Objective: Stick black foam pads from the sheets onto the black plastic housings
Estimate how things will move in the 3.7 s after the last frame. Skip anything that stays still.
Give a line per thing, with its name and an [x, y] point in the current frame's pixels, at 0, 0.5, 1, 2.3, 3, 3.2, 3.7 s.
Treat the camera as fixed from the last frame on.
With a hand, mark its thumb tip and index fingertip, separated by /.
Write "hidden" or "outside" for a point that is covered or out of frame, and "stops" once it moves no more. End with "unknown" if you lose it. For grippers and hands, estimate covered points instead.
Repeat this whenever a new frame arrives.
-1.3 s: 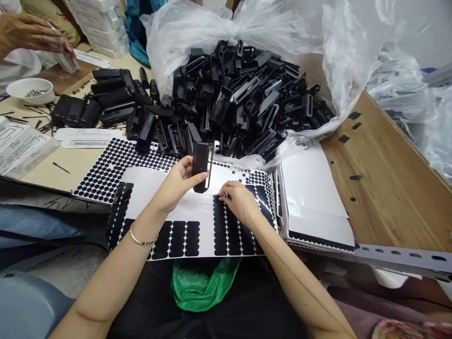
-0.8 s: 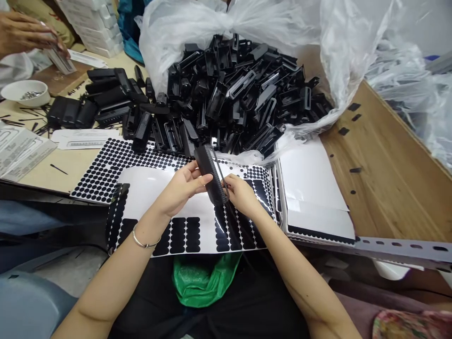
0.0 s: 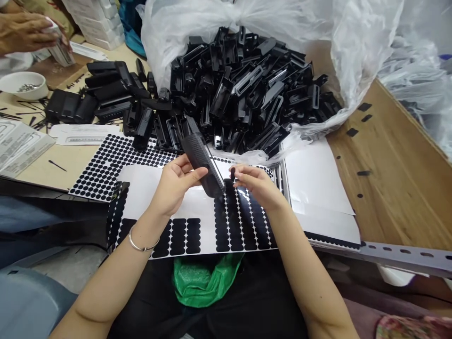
black foam pad: [232, 174] [220, 189] [218, 189] stops
left hand: [211, 166]/[205, 159] [221, 177]/[209, 169] [221, 182]/[208, 170] [220, 184]/[209, 170] [223, 185]/[209, 174] [224, 188]/[211, 175] [224, 191]/[210, 177]
right hand: [233, 173]/[235, 177] [221, 187]/[226, 194] stops

